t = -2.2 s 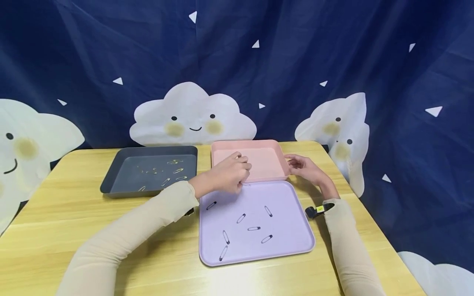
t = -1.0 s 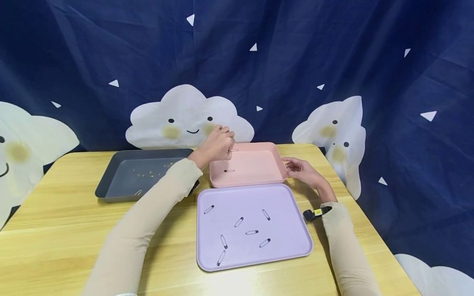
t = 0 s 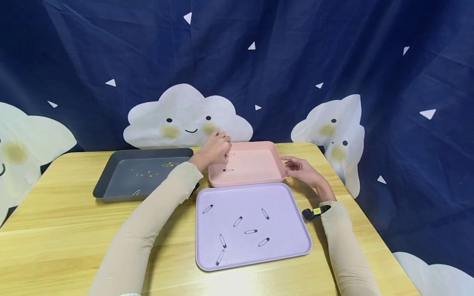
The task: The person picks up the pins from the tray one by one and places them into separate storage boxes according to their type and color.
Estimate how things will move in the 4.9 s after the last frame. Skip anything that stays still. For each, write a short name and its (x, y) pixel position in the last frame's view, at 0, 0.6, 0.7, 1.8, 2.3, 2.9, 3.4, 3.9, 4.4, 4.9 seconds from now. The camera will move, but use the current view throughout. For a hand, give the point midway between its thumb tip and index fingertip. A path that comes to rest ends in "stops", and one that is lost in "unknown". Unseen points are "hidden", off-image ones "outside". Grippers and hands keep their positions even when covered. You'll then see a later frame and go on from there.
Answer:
left hand: (223, 156) (225, 157) (225, 157) (240, 167) (256, 188) (262, 202) (261, 210) stops

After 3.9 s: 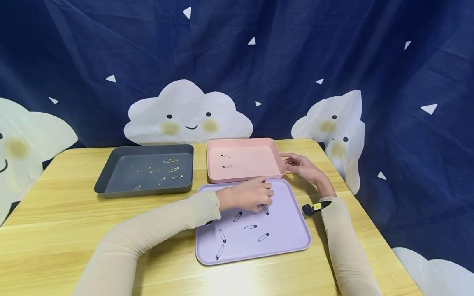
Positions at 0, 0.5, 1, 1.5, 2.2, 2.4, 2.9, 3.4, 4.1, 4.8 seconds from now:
black safety pin: (265, 210) (266, 211) (267, 211) (267, 210) (267, 210) (267, 209) (266, 208) (264, 195) (251, 166) (239, 160)
left hand: (262, 208) (264, 210) (263, 209) (264, 208) (260, 209) (259, 210) (259, 209) (260, 194) (246, 164) (233, 160)

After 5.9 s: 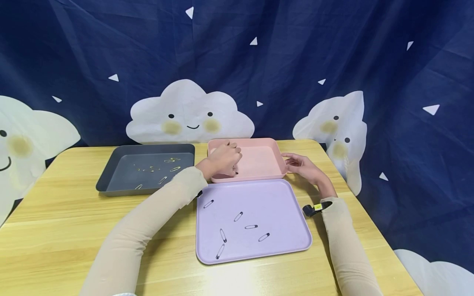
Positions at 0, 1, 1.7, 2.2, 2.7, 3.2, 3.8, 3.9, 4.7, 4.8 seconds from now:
left hand: (233, 166) (234, 166) (239, 193) (239, 211) (238, 215) (233, 214) stops

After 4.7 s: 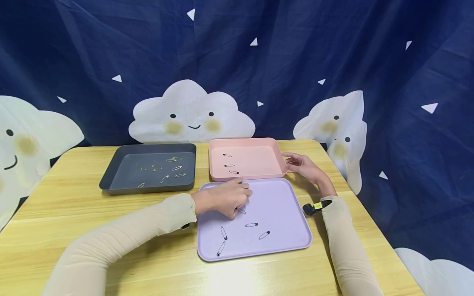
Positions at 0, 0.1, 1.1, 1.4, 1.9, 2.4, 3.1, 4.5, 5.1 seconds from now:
black safety pin: (241, 211) (242, 210) (239, 168) (239, 157) (243, 148) (248, 149) (248, 151) (248, 160) (248, 161)
left hand: (232, 212) (233, 210) (231, 166) (231, 155) (236, 146) (241, 148) (242, 150) (247, 151) (241, 151)

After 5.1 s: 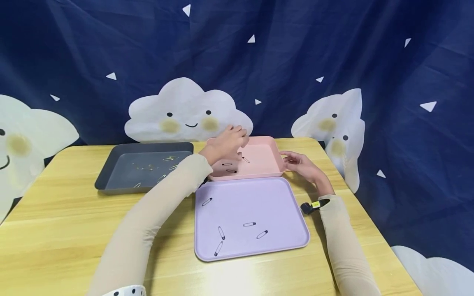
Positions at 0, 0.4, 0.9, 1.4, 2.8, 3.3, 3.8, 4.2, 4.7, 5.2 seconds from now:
black safety pin: (207, 201) (207, 201) (207, 201) (207, 201) (209, 200) (209, 200) (210, 200) (212, 199) (215, 196) (221, 184)
left hand: (239, 150) (229, 157) (209, 178) (207, 194) (202, 202) (202, 202) (203, 201) (205, 201) (208, 198) (215, 185)

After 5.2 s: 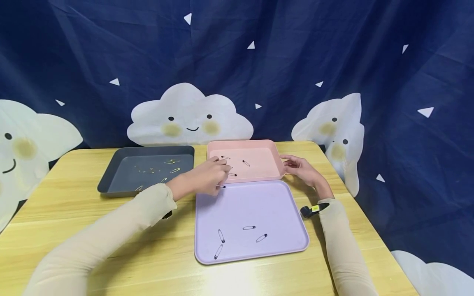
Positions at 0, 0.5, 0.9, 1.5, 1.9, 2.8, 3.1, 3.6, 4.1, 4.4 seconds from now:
black safety pin: (221, 187) (224, 168) (224, 156) (232, 143) (239, 141) (244, 163) (245, 166) (246, 167) (244, 173) (243, 173)
left hand: (215, 189) (218, 172) (217, 158) (226, 145) (234, 143) (240, 164) stops

